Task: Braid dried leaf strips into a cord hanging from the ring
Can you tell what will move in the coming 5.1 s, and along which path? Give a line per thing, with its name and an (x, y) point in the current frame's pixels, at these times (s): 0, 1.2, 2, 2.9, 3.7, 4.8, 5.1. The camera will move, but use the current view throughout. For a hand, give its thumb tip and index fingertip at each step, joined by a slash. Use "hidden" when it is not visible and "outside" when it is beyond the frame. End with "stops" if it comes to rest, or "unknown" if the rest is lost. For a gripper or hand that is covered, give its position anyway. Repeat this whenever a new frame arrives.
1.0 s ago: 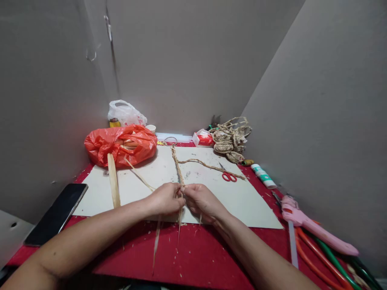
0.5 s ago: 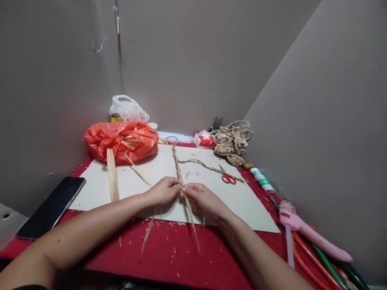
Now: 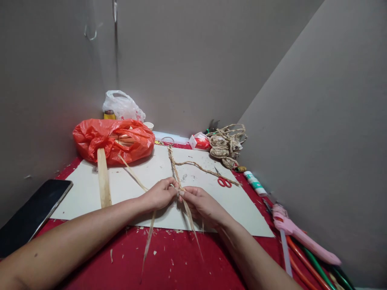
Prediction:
right hand: (179, 189)/(182, 200) (181, 190)/(185, 200) (176, 193)/(178, 203) (180, 194)/(177, 203) (182, 197)/(185, 209) (171, 216)/(178, 226) (186, 185)/(183, 186)

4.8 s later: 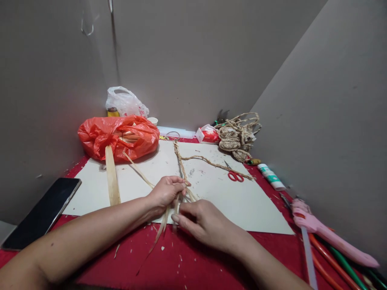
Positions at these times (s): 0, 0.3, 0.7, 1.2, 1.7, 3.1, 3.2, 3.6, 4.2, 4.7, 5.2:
left hand: (189, 187)/(190, 185) (191, 186)/(189, 187) (190, 187)/(187, 185) (187, 195)/(189, 194) (185, 200)/(186, 203) (189, 191)/(188, 199) (189, 192)/(187, 199) (188, 192)/(183, 199) (193, 191)/(186, 199) (193, 196)/(185, 199) (153, 173)/(150, 178)
right hand: (178, 213)/(186, 223) (193, 181)/(190, 182) (185, 185)/(186, 197) (187, 190)/(195, 199) (185, 190)/(195, 203) (189, 194)/(191, 204) (190, 194)/(193, 204) (189, 198)/(191, 210) (189, 186)/(192, 200) (186, 188)/(196, 199) (189, 185)/(197, 194)

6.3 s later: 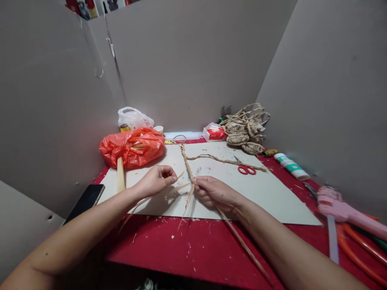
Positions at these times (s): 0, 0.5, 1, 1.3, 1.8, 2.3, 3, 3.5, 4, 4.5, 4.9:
thin dried leaf strip: (143, 200) (158, 201) (161, 205) (161, 205) hidden hidden hidden hidden hidden hidden hidden
left hand: (179, 180)/(175, 181) (186, 189)/(182, 188) (188, 184)/(186, 190) (184, 182)/(180, 189) (186, 190)/(185, 192) (188, 195)/(188, 191) (184, 194)/(185, 188) (183, 186)/(188, 191) (188, 188)/(185, 192) (192, 190)/(191, 197) (192, 190)/(187, 197)
right hand: (190, 180)/(198, 187) (189, 181)/(197, 188) (188, 180)/(196, 189) (185, 179)/(191, 188) (183, 182)/(194, 192) (187, 186)/(198, 191) (184, 189)/(192, 194) (187, 188)/(194, 193) (191, 191)/(195, 197) (194, 193)/(198, 200) (192, 195)/(193, 208)

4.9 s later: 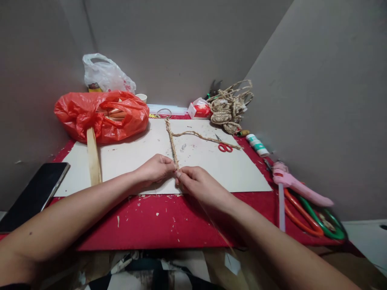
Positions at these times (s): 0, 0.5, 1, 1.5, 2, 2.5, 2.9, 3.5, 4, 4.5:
braided leaf cord: (174, 153) (171, 155) (169, 150) (172, 150) (175, 149) (176, 148) (176, 146) (179, 140) (175, 141) (174, 143)
wide dried leaf: (94, 159) (94, 159) (94, 159) (94, 159) (92, 172) (114, 179) (138, 181) (140, 190) (136, 195) (131, 188)
left hand: (179, 168)/(173, 175) (177, 170)/(173, 175) (178, 171)/(177, 178) (171, 170)/(172, 176) (104, 132)/(92, 138) (130, 153)/(127, 154) (154, 153)/(149, 158) (167, 172)/(158, 174) (161, 171)/(156, 174) (147, 151)/(142, 150)
right hand: (179, 173)/(179, 186) (161, 210)/(171, 221) (168, 165)/(178, 178) (173, 163)/(187, 174) (174, 163)/(185, 173) (174, 162)/(184, 173) (175, 160)/(182, 170) (180, 148)/(182, 163) (174, 153)/(179, 168) (172, 155)/(179, 171)

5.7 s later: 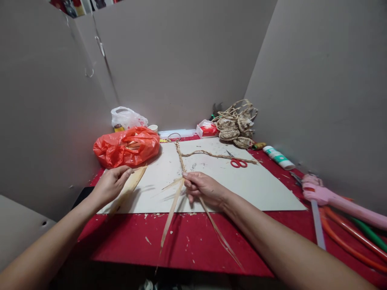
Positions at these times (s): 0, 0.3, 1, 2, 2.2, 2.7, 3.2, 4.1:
narrow dried leaf strip: (151, 191) (150, 195) (155, 201) (146, 213) (141, 216) (141, 197) (152, 204) (154, 219)
left hand: (133, 172)/(133, 176) (166, 182)/(165, 183) (177, 185)/(171, 187) (177, 178)/(174, 188) (177, 177)/(171, 187) (179, 191)/(178, 190) (182, 205)/(180, 206) (178, 182)/(174, 185)
right hand: (183, 173)/(191, 186) (182, 174)/(191, 187) (183, 174)/(191, 186) (180, 175)/(189, 188) (177, 176)/(186, 188) (177, 181)/(189, 189) (178, 190)/(186, 192) (177, 183)/(185, 189)

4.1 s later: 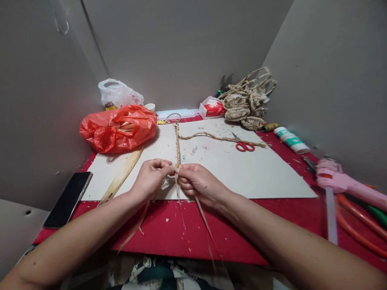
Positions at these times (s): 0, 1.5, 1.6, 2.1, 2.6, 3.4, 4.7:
braided leaf cord: (178, 152) (177, 153) (177, 152) (175, 151) (172, 158) (165, 165) (168, 159)
left hand: (174, 168)/(170, 172) (175, 170)/(170, 174) (175, 170)/(170, 175) (176, 170)/(172, 178) (174, 176)/(174, 182) (176, 183)/(171, 184) (168, 188)/(172, 184)
right hand: (173, 170)/(182, 176) (173, 168)/(178, 177) (173, 169)/(177, 178) (175, 172)/(174, 179) (177, 178)/(183, 188) (174, 183)/(182, 190) (167, 175)/(183, 184)

